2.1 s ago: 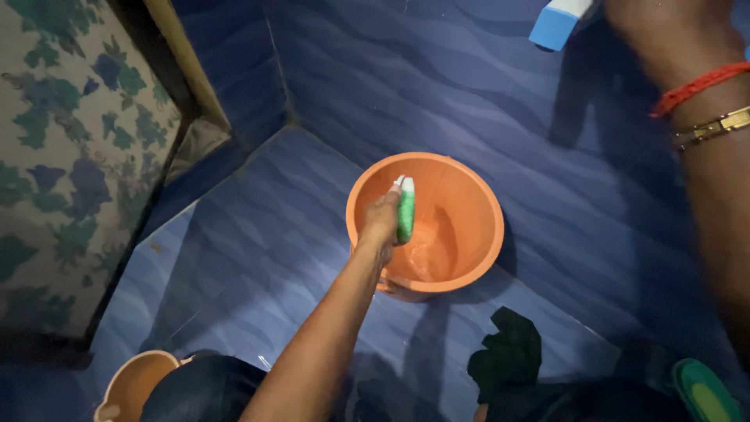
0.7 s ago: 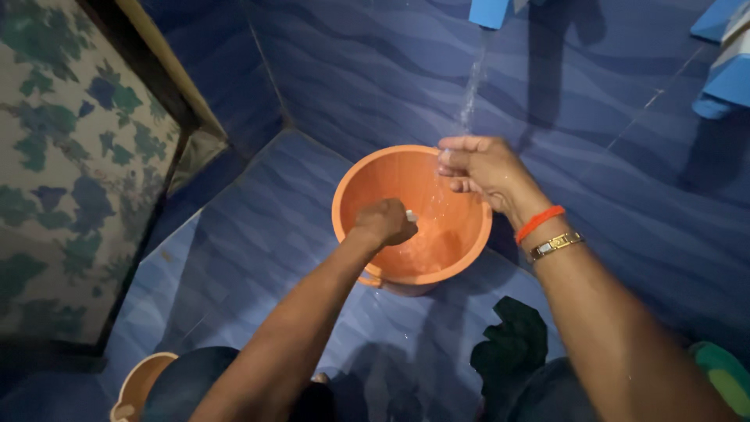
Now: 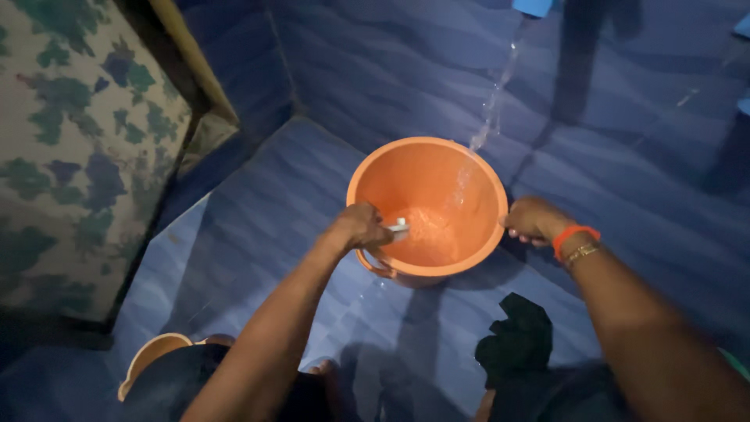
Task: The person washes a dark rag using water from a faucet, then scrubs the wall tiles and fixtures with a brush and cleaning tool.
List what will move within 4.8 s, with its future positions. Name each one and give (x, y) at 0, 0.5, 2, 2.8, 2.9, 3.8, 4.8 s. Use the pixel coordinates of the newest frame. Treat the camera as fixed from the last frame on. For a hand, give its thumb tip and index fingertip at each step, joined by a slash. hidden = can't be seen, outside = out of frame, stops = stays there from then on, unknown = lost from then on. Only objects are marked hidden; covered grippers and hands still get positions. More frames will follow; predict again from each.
green and white scrub brush: (393, 230) (371, 228) (492, 168) (475, 156) (466, 162) (410, 275) (410, 275)
orange plastic bucket: (427, 210) (419, 221) (411, 230) stops
small blue faucet nozzle: hidden (505, 255) (503, 153) (480, 167) (484, 164) (489, 121) (499, 83)
left hand: (406, 233)/(379, 221) (379, 225)/(357, 232) (472, 157)/(489, 156) (470, 159)/(462, 137) (461, 163)/(455, 140) (496, 118)/(499, 126) (499, 87)/(491, 68)
right hand: (503, 220)/(512, 231) (484, 252)/(491, 255) (499, 162)/(501, 148) (494, 155)/(487, 161) (494, 155)/(487, 159) (494, 135)/(499, 114) outside

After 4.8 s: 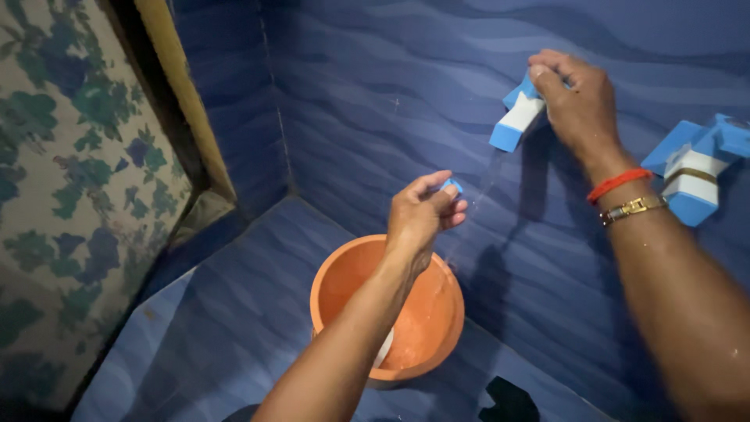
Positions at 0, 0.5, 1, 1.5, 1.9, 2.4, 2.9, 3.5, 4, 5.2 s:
small blue faucet nozzle: (452, 186) (477, 182) (485, 163) (495, 154) (495, 152) (501, 154) (494, 154) stops
left hand: (452, 191)/(446, 175) (477, 188)/(471, 169) (489, 170)/(476, 148) (498, 157)/(497, 138) (499, 158)/(493, 137) (478, 161)/(467, 145) (430, 176)/(433, 177) (417, 168)/(422, 169) (420, 170)/(424, 170) (425, 176)/(430, 181)
right hand: (546, 65)/(542, 57) (532, 80)/(525, 78) (505, 71)/(521, 71) (564, 118)/(561, 120) (512, 163)/(501, 157) (508, 154)/(497, 149) (505, 148)/(500, 137) (527, 132)/(486, 146) (501, 155)/(491, 145) (507, 136)/(478, 145)

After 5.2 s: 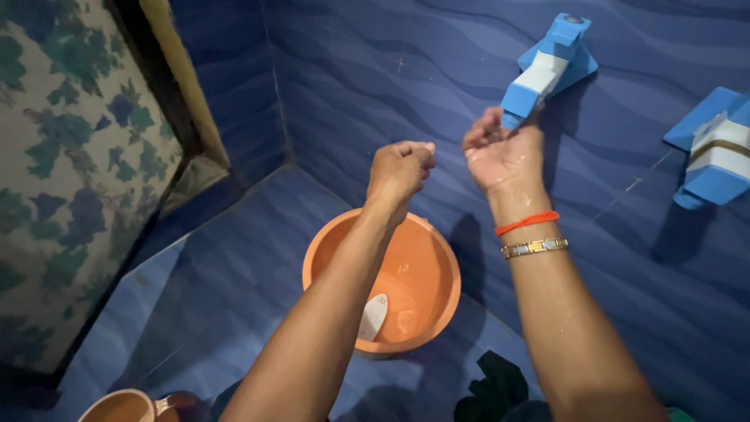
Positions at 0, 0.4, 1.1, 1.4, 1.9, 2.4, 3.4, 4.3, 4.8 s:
green and white scrub brush: (373, 318) (373, 318) (373, 318) (373, 318) (373, 318) (373, 318) (373, 318) (363, 342) (387, 364)
left hand: (434, 145)/(438, 152) (430, 143)/(435, 151) (426, 142)/(431, 147) (426, 144)/(430, 149) (426, 143)/(429, 148) (423, 145)/(427, 151) (427, 149)/(431, 156) (384, 337)/(375, 325) (401, 359)/(386, 360)
right hand: (527, 103)/(494, 113) (527, 109)/(495, 119) (540, 129)/(511, 128) (563, 107)/(501, 120) (535, 126)/(503, 129) (542, 128)/(519, 121) (535, 107)/(506, 104) (482, 242)/(477, 251) (467, 235)/(469, 230)

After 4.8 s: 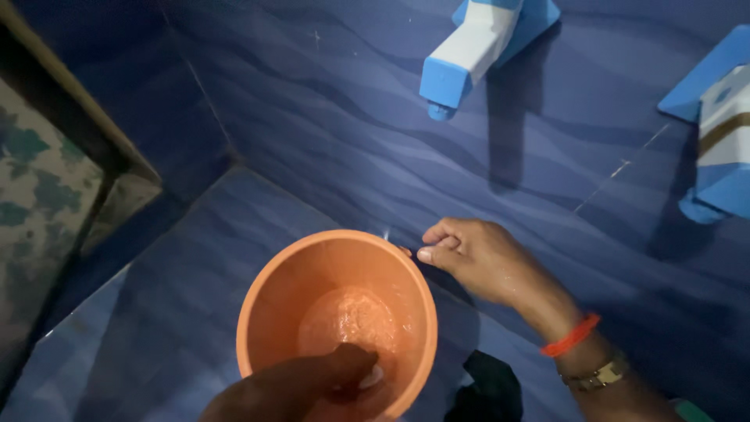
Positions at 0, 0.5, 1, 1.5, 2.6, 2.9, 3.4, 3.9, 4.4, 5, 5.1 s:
green and white scrub brush: (369, 376) (359, 162) hidden (581, 102) hidden hidden hidden (396, 179) (429, 156) (435, 162) hidden
left hand: (381, 375)/(367, 375) (353, 169)/(342, 122) (491, 125)/(508, 78) (536, 132)/(523, 88) (482, 59)/(492, 9) (504, 43)/outside (468, 116)/(452, 43) (418, 109)/(388, 95) (404, 115)/(435, 92) (440, 103)/(400, 65) (470, 57)/(408, 7)
right hand: (423, 253)/(427, 240) (524, 102)/(495, 80) (665, 104)/(484, 66) (628, 138)/(507, 101) (568, 85)/(531, 59) (552, 105)/(520, 86) (585, 47)/(569, 21) (454, 34)/outside (458, 36)/outside (469, 38)/outside (475, 59)/(501, 10)

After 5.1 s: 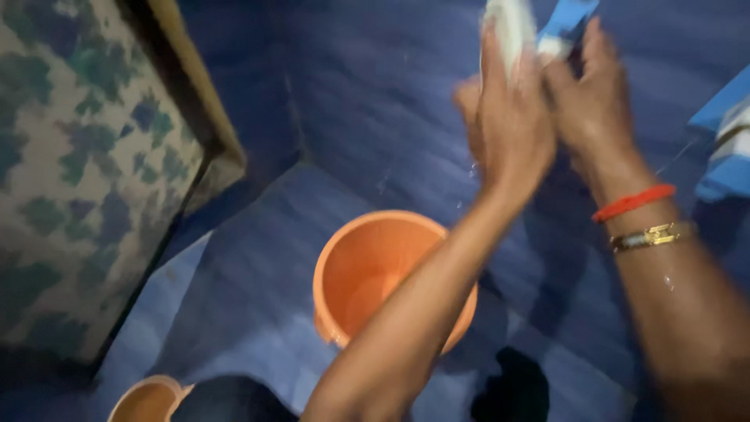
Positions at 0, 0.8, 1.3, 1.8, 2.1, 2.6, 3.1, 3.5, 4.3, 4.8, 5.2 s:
green and white scrub brush: (511, 41) (499, 83) (505, 70) (556, 74) (553, 84) outside outside (735, 164) (710, 195) (593, 172) (687, 163)
left hand: (532, 69)/(489, 32) (485, 71)/(490, 52) (494, 49)/(510, 72) (559, 122)/(558, 76) (532, 129)/(556, 83) outside outside (683, 206)/outside (647, 205)/(735, 212) (588, 197)/(602, 179) (676, 139)/(675, 129)
right hand: (537, 74)/(563, 37) (574, 111)/(551, 81) (549, 121)/(546, 89) (609, 123)/(543, 116) (636, 143)/(566, 137) (624, 145)/(555, 147) (600, 143)/(536, 149) (713, 169)/(681, 125) outside/(695, 146) outside/(691, 149) outside/(741, 120)

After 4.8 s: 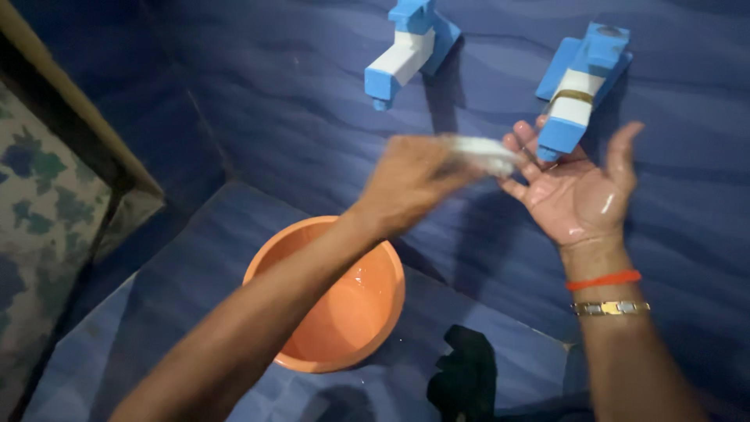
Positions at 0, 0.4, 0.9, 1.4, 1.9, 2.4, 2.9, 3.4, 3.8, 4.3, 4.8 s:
green and white scrub brush: (471, 155) (543, 135) (546, 139) (540, 147) (595, 118) (614, 100) (549, 81) (568, 106) (629, 38) (632, 25) (566, 93)
left hand: (470, 178)/(480, 159) (526, 116)/(531, 106) (527, 116)/(546, 114) (528, 131)/(521, 114) (602, 170)/(615, 162) (588, 140)/(589, 116) (541, 103)/(551, 57) (546, 123)/(553, 81) (613, 59)/(619, 13) (619, 38)/(624, 5) (528, 121)/(529, 82)
right hand: (658, 130)/(547, 122) (625, 111)/(574, 91) (613, 106)/(570, 94) (622, 104)/(579, 97) (686, 164)/(624, 122) (654, 128)/(567, 97) (664, 123)/(578, 105) (649, 121)/(594, 110) (544, 124)/(610, 73) (524, 135)/(608, 80) (518, 165)/(580, 115)

